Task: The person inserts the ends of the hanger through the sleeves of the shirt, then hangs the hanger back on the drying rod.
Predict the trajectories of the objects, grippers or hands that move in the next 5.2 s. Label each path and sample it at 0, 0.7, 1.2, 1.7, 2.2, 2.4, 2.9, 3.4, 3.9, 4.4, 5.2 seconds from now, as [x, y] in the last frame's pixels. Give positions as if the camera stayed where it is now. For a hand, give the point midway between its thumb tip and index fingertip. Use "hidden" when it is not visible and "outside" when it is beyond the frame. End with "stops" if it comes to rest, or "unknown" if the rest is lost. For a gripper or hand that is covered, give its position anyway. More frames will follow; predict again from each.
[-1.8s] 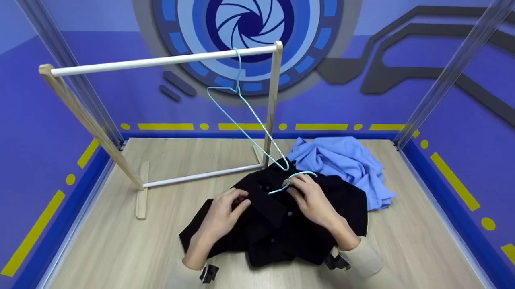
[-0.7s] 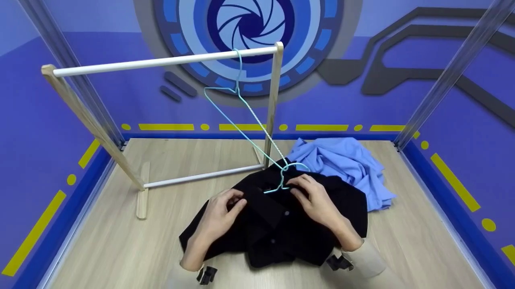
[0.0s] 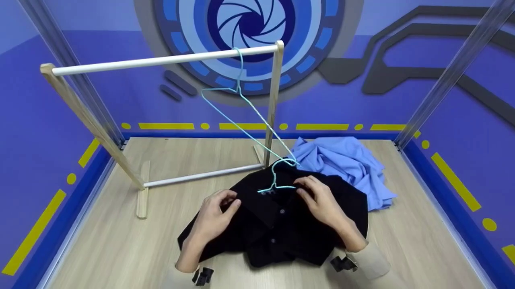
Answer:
black button-up shirt: [272, 223] [272, 223] [272, 223] [272, 222] [272, 222] [272, 223] [271, 223] [269, 222] [267, 220] [265, 218] [261, 212]
turquoise wire hanger: [274, 186] [264, 187] [260, 188] [260, 187] [260, 186] [260, 186] [253, 183] [244, 179] [235, 176] [231, 173] [220, 170]
left hand: [242, 202] [235, 204] [232, 206] [225, 206] [226, 213] [225, 213] [219, 213] [213, 211] [207, 211] [204, 209] [195, 208]
right hand: [298, 189] [301, 189] [304, 191] [304, 190] [304, 189] [304, 189] [304, 189] [307, 186] [316, 183] [325, 185] [317, 195]

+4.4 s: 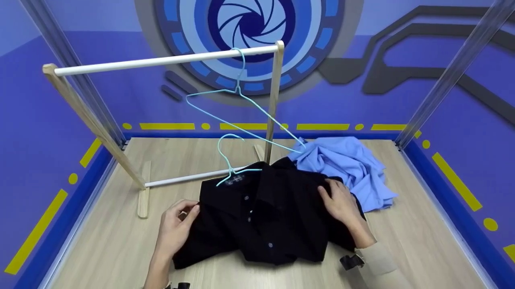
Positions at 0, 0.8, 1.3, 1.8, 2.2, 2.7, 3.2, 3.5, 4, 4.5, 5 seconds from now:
black button-up shirt: [266, 218] [262, 212] [258, 208] [255, 205] [251, 201] [247, 198] [242, 194] [238, 191] [234, 189] [229, 186] [225, 184]
turquoise wire hanger: [232, 173] [221, 169] [211, 167] [204, 167] [198, 163] [193, 161] [184, 158] [179, 156] [173, 154] [168, 150] [171, 146]
left hand: [204, 208] [195, 208] [188, 206] [184, 207] [180, 206] [177, 205] [172, 205] [170, 203] [166, 202] [163, 200] [169, 198]
right hand: [325, 185] [317, 195] [314, 196] [314, 200] [310, 204] [309, 204] [305, 206] [303, 207] [309, 206] [306, 209] [300, 210]

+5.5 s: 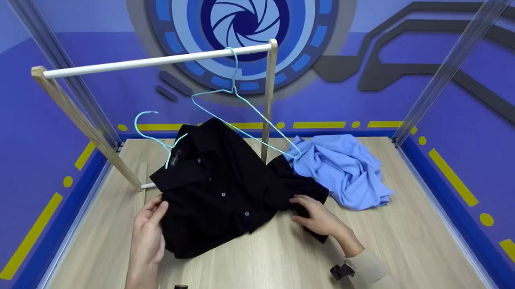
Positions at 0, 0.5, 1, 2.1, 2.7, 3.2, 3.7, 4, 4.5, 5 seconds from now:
black button-up shirt: [220, 186] [216, 185] [210, 181] [207, 169] [207, 162] stops
turquoise wire hanger: [170, 149] [164, 147] [154, 144] [155, 123] [157, 110] [159, 103] stops
left hand: [173, 199] [169, 198] [162, 197] [161, 183] [161, 171] [160, 165] [161, 160] stops
right hand: [294, 211] [291, 210] [295, 207] [293, 206] [291, 203] stops

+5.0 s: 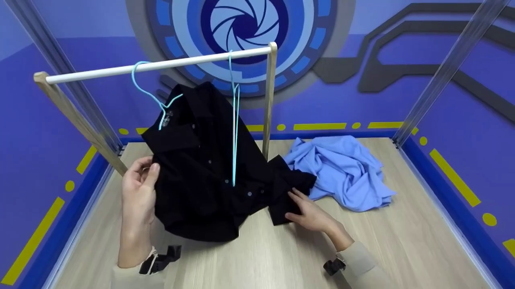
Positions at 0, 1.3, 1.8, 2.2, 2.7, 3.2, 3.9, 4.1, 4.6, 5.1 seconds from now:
black button-up shirt: [205, 164] [199, 166] [194, 166] [191, 167] [190, 167] [189, 167] [189, 167] [188, 167] stops
left hand: [162, 164] [156, 165] [158, 165] [157, 166] [158, 165] [158, 166] [157, 169] [156, 169] [150, 170] [144, 168]
right hand: [291, 204] [274, 214] [264, 216] [257, 218] [253, 218] [252, 218] [253, 218] [253, 216] [264, 206] [289, 184]

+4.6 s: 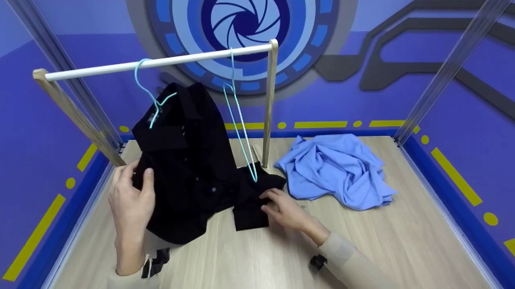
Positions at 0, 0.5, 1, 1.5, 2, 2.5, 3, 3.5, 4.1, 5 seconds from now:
light blue shirt: [336, 169] [336, 169] [336, 169] [336, 169] [336, 169] [336, 170] [336, 171] [335, 174] [334, 178] [329, 184]
left hand: [150, 168] [144, 166] [142, 165] [164, 169] [177, 173] [186, 177] [198, 184] [212, 191] [220, 197] [229, 205]
right hand: [264, 204] [289, 183] [306, 174] [314, 170] [319, 169] [320, 172] [320, 176] [319, 183] [316, 190] [310, 198]

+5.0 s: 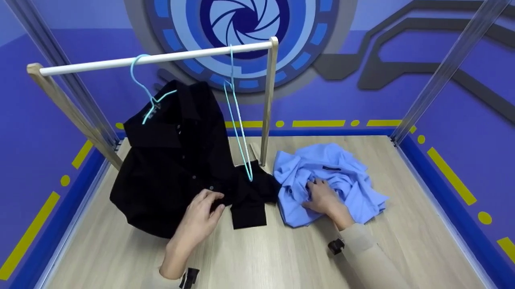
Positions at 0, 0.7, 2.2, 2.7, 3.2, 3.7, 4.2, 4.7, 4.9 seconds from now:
light blue shirt: [327, 183] [319, 187] [300, 200] stops
left hand: [227, 203] [234, 207] [246, 214] [253, 212] [258, 212] [259, 207] [262, 204] [267, 207] [267, 207]
right hand: [307, 197] [299, 201] [281, 218] stops

